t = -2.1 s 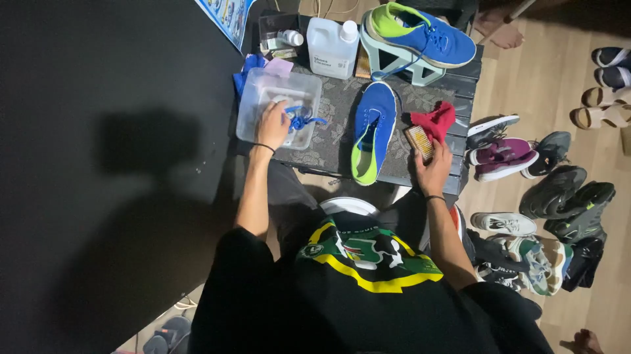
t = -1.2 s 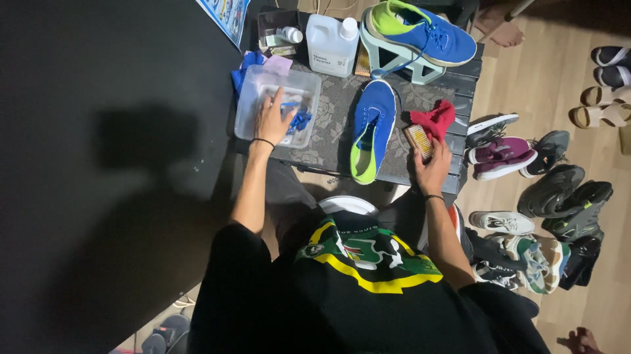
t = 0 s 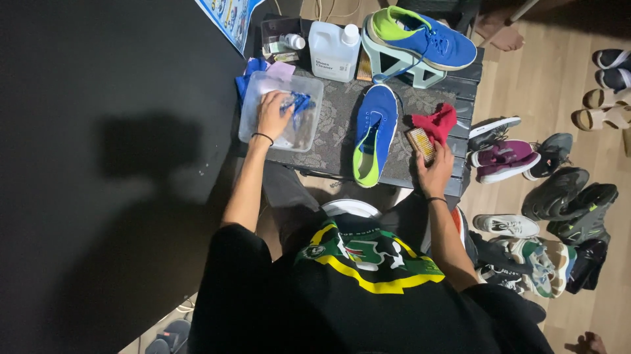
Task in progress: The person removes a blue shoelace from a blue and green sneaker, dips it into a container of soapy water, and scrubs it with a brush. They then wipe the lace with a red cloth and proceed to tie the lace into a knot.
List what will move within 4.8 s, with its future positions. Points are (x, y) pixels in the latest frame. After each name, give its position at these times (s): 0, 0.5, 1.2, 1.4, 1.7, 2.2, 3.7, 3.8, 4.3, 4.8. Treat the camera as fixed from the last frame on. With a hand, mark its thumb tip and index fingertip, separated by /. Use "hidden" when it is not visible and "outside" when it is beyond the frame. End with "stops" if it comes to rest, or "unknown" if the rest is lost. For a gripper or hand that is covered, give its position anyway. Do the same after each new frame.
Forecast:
blue shoelace: (298, 102) (308, 118) (300, 142) (298, 129) (292, 109) (300, 126) (284, 120) (284, 116) (283, 107) (285, 113)
left hand: (292, 108)/(290, 96) (310, 128)/(305, 133) (302, 145)/(301, 140) (296, 126)/(296, 121) (293, 118)/(293, 113) (304, 129)/(305, 123) (279, 113)/(287, 114) (279, 108)/(285, 109) (286, 92)/(284, 87) (266, 78)/(276, 100)

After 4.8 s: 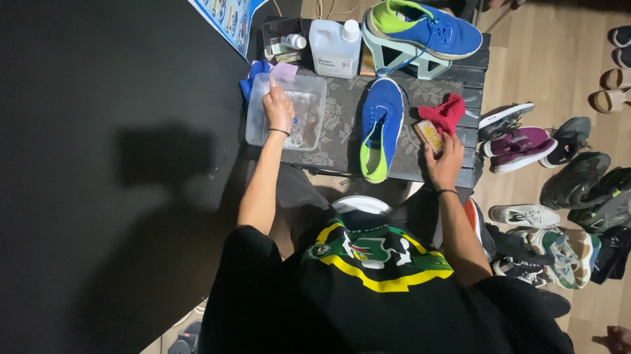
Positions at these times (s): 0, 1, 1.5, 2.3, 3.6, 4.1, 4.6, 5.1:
blue shoelace: (289, 114) (298, 112) (300, 116) (279, 104) (283, 98) (283, 98) (293, 97) (284, 102)
left hand: (268, 81)/(280, 102) (302, 130)/(300, 100) (299, 118)/(302, 118) (273, 88)/(280, 96) (272, 82)/(283, 89) (272, 79)/(285, 85) (288, 94)/(291, 83) (280, 92)/(283, 84)

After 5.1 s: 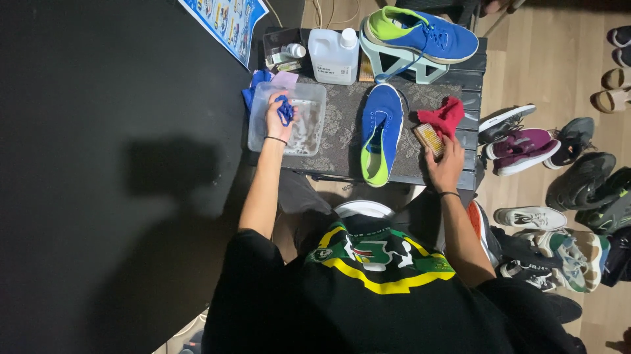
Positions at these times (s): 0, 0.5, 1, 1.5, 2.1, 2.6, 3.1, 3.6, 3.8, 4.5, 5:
left hand: (280, 100)/(284, 92) (267, 94)/(277, 111) (278, 90)/(280, 87) (264, 91)/(275, 91) (264, 90)/(276, 91) (283, 98)/(285, 86) (279, 101)/(283, 95) (273, 91)/(285, 106) (277, 92)/(285, 100) (277, 92)/(285, 95) (270, 92)/(282, 101)

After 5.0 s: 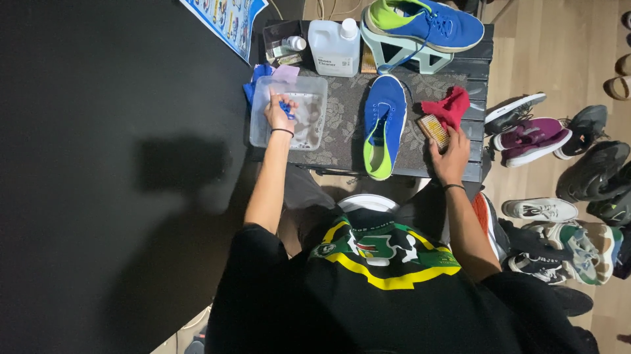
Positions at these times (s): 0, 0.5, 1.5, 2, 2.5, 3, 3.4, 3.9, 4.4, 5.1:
blue shoelace: (286, 109) (285, 108) (283, 106) (297, 101) hidden hidden hidden hidden (315, 125) (394, 136)
left hand: (270, 88)/(283, 97) (270, 87)/(279, 104) (271, 88)/(283, 100) (285, 95)/(287, 82) (319, 121)/(322, 98) (279, 147)/(288, 133) (285, 156)/(295, 143) (289, 153)/(300, 141) (322, 145)/(312, 129) (376, 139)/(374, 125)
right hand: (430, 140)/(447, 126) (430, 140)/(446, 127) (429, 141)/(445, 127) (404, 153)/(417, 134) (329, 111)/(327, 88) (292, 65)/(294, 92) (260, 74)/(261, 92) (267, 83)/(246, 69) (312, 111)/(303, 100) (426, 136)/(422, 130)

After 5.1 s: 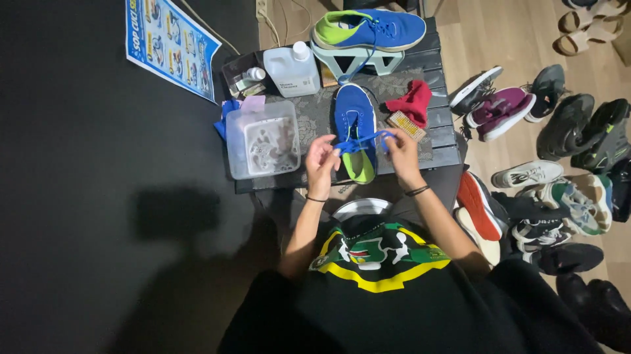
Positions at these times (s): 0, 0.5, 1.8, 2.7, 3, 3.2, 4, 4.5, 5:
blue shoelace: (355, 144) (363, 144) (349, 149) (343, 154) (346, 141) (336, 151) (374, 107) (371, 153) (333, 142)
left hand: (338, 150)/(333, 137) (360, 154)/(355, 127) (343, 149)/(342, 144) (311, 148)/(319, 141) (330, 143)/(317, 115) (333, 141)/(323, 111) (283, 126)/(292, 106) (330, 135)/(347, 131) (300, 148)/(306, 166)
right hand: (385, 137)/(380, 132) (386, 144)/(378, 130) (374, 146)/(370, 128) (408, 115)/(409, 115) (384, 132)/(397, 132) (360, 155)/(361, 130) (481, 104)/(475, 100) (368, 147)/(363, 124) (387, 123)/(380, 124)

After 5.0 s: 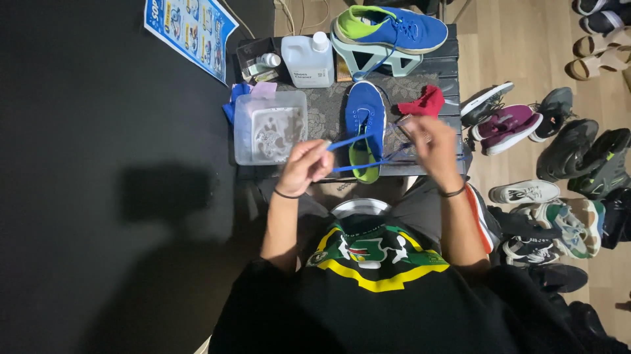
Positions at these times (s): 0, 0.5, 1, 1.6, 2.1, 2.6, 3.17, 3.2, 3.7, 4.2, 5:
blue shoelace: (355, 141) (395, 137) (393, 151) (402, 144) (392, 137) stops
red cloth: (425, 102) (425, 102) (425, 102) (425, 102) (425, 102) (425, 102) (425, 102) (425, 102) (425, 102) (425, 102) (467, 92)
left hand: (322, 144)/(326, 163) (306, 152)/(306, 160) (294, 174)/(296, 176) (274, 154)/(278, 153) (366, 155)/(369, 145) (354, 145)/(355, 138) (344, 144)/(345, 139) (344, 144)/(344, 139) (353, 153)/(338, 129) (361, 168)/(358, 163) (349, 168)/(348, 166)
right hand: (413, 126)/(405, 126) (545, 116)/(536, 120) (558, 123)/(551, 124) (536, 122)/(531, 124) (389, 143)/(397, 114) (368, 163)/(363, 155) (372, 156)/(370, 153) (373, 155)/(371, 152) (378, 163)/(374, 161) (398, 124)/(400, 113) (501, 77)/(497, 81)

